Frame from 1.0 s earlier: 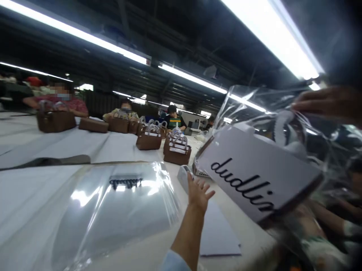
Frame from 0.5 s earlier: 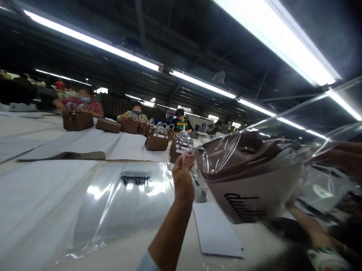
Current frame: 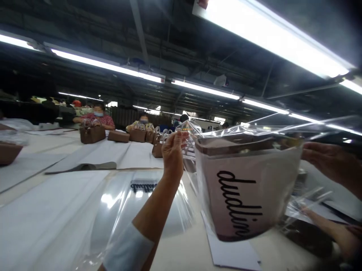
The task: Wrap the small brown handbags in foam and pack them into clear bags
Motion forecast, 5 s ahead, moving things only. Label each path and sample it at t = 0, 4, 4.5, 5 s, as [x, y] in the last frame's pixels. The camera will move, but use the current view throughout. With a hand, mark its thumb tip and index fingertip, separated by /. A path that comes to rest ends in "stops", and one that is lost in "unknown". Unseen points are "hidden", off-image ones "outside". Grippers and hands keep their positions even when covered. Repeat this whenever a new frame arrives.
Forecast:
brown handbag packed in clear dudlin bag: [244, 184] hidden hidden [211, 168]
white foam sheet: [51, 215] outside [129, 205] [156, 195]
left hand: [181, 133]/[187, 136] outside [152, 216]/[148, 217] outside

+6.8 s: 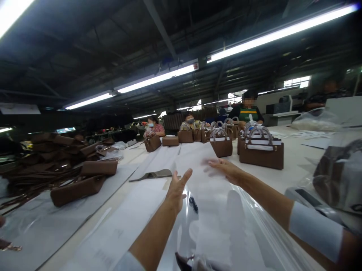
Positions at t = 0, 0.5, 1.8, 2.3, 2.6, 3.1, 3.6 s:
small brown handbag: [201, 266] [201, 266] outside outside outside outside outside
white foam sheet: [218, 203] [213, 201] outside [227, 257] outside outside outside
left hand: [190, 169]/[179, 170] [184, 189]/[181, 182] unknown
right hand: [209, 165]/[204, 164] [213, 192]/[213, 193] [256, 255]/[251, 247] [231, 204]/[232, 206] unknown

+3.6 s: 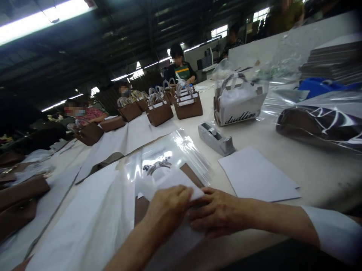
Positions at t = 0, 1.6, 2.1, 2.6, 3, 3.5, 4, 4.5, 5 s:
small brown handbag: [167, 203] hidden hidden [170, 208] [170, 215] [171, 215] [170, 213] [169, 216] [177, 211]
white foam sheet: [173, 196] hidden hidden [166, 203] [164, 207] [165, 205] [165, 206] [158, 210] [167, 221]
piece of clear tape: hidden hidden [222, 136] [232, 153] [199, 206] [199, 220] hidden hidden hidden
right hand: [208, 241]/[195, 231] [230, 126]/[229, 126] [217, 132]/[221, 131] [231, 148]/[236, 151] [200, 202]/[209, 204] [200, 218]/[202, 210] [217, 238]/[222, 228] [178, 192]/[167, 187] [153, 216]/[156, 188]

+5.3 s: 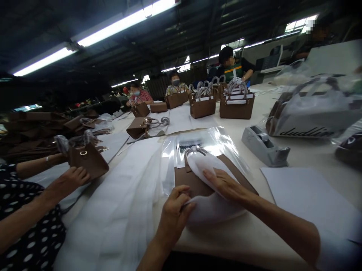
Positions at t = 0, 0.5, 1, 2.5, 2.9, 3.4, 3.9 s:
left hand: [192, 204]/[193, 207] [189, 199]/[190, 198] [183, 191]/[187, 189] [191, 218]/[195, 217] [190, 216]/[194, 213] unknown
right hand: [205, 169]/[198, 174] [202, 211]/[183, 196] [204, 215]/[185, 204] [223, 208]/[211, 202] [224, 215]/[213, 209] [282, 135]/[278, 135] [258, 201]/[259, 197]

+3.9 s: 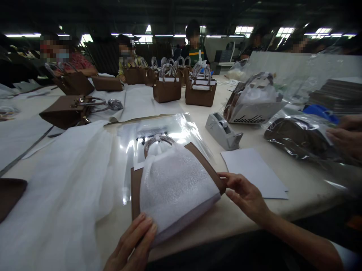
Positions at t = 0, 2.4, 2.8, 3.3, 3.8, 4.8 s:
small brown handbag: [173, 188] hidden [175, 185] [173, 186] [176, 188] [188, 189]
white foam sheet: [175, 188] hidden [176, 185] [176, 186] [179, 188] [190, 189]
piece of clear tape: hidden [239, 144] [164, 236] [167, 239] hidden hidden
right hand: [225, 191]/[225, 186] [238, 148]/[243, 150] [164, 236]/[170, 248] [169, 246]/[176, 232] [198, 247]/[202, 241] [149, 142]/[157, 144]

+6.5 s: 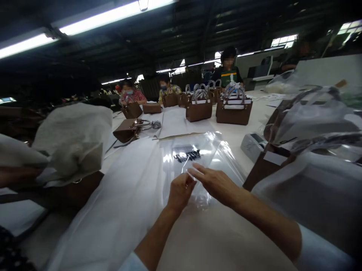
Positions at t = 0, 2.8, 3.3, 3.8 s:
small brown handbag: [308, 196] [308, 196] [344, 212] [269, 248]
white foam sheet: [311, 199] [311, 199] [333, 209] [267, 251]
clear plastic bag with logo: [195, 167] [198, 171] [197, 176] [195, 171]
left hand: [195, 182]/[192, 186] [198, 179]/[200, 177] [199, 175]/[199, 176] [204, 176]/[202, 178]
right hand: [202, 178]/[193, 176] [208, 204]/[207, 207] outside/[345, 116] [333, 223]/[306, 213]

